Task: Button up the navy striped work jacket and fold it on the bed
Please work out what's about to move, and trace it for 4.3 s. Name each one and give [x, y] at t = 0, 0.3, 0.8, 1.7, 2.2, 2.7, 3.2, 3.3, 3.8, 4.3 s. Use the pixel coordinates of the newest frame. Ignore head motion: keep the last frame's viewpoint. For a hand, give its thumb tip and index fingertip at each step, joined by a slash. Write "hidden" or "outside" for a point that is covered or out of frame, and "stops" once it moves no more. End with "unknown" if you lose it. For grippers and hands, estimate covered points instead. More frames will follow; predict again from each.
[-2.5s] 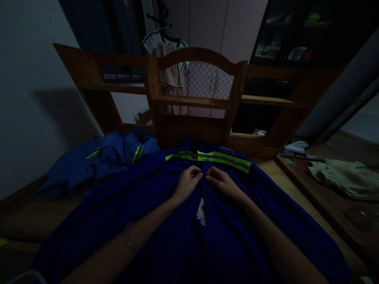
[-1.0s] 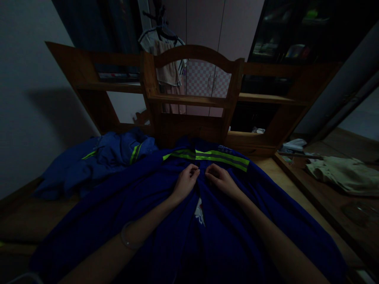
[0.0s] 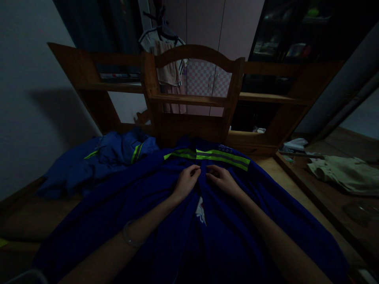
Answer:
left hand: [200, 170]/[203, 168] [201, 169]/[203, 169] [203, 171]/[203, 171] [202, 170]/[201, 177] [205, 176]/[201, 179] [205, 178]/[202, 178] [205, 175]/[202, 178] [204, 174]/[202, 177] [202, 173]/[203, 174] [202, 171]/[202, 175]

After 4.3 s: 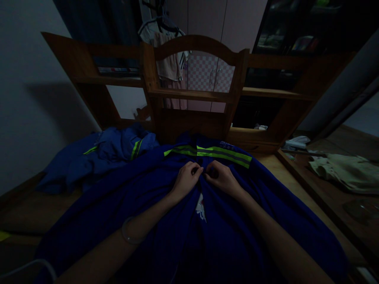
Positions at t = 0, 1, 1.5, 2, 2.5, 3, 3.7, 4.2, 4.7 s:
navy work jacket with neon stripes: [199, 205] [199, 205] [199, 206] [199, 206] [200, 206] [199, 205] [199, 206] [197, 205] [196, 182]
left hand: [203, 168]/[203, 172] [203, 169]/[202, 168] [204, 171]/[202, 168] [204, 172]/[203, 168] [204, 172]/[203, 169] [205, 172]/[203, 169] [187, 156]/[183, 146] [146, 152]/[145, 145] [136, 107]/[135, 108]
right hand: [207, 175]/[208, 172] [207, 176]/[208, 170] [207, 175]/[208, 171] [208, 175]/[208, 170] [208, 176]/[208, 170] [208, 175]/[208, 170] [217, 163]/[218, 159] [250, 168]/[251, 165] [269, 120]/[270, 115]

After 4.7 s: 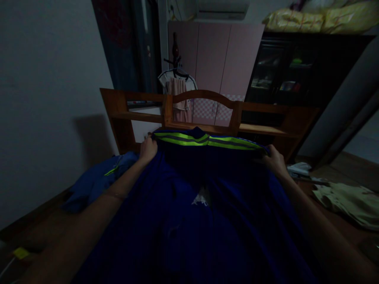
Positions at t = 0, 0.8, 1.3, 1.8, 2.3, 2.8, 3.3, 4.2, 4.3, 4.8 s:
navy work jacket with neon stripes: [201, 207] [196, 217] [194, 221] [194, 223] [202, 222] [200, 222] [201, 220] stops
left hand: [157, 140]/[155, 140] [186, 202]/[185, 192] [180, 254]/[188, 239] outside/[199, 275] [202, 183]/[200, 172] [198, 182]/[197, 176] [198, 189]/[197, 189] [204, 202]/[203, 199] [203, 203]/[204, 196] [200, 202]/[202, 194]
right hand: [261, 153]/[262, 149] [226, 193]/[215, 179] [219, 153]/[220, 145] [219, 176]/[218, 173] [227, 247]/[225, 246] outside [210, 190]/[208, 192] [209, 208]/[206, 211] [209, 209]/[206, 211] [208, 210]/[205, 214]

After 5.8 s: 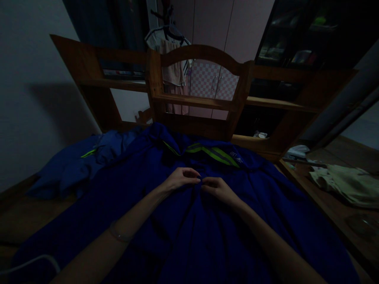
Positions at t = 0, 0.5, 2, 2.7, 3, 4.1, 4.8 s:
right hand: [202, 187]/[201, 188] [200, 190]/[198, 191] [206, 178]/[203, 179] [205, 179]/[205, 178] [206, 177]/[203, 179] [207, 177]/[206, 177] [204, 180]/[205, 179]

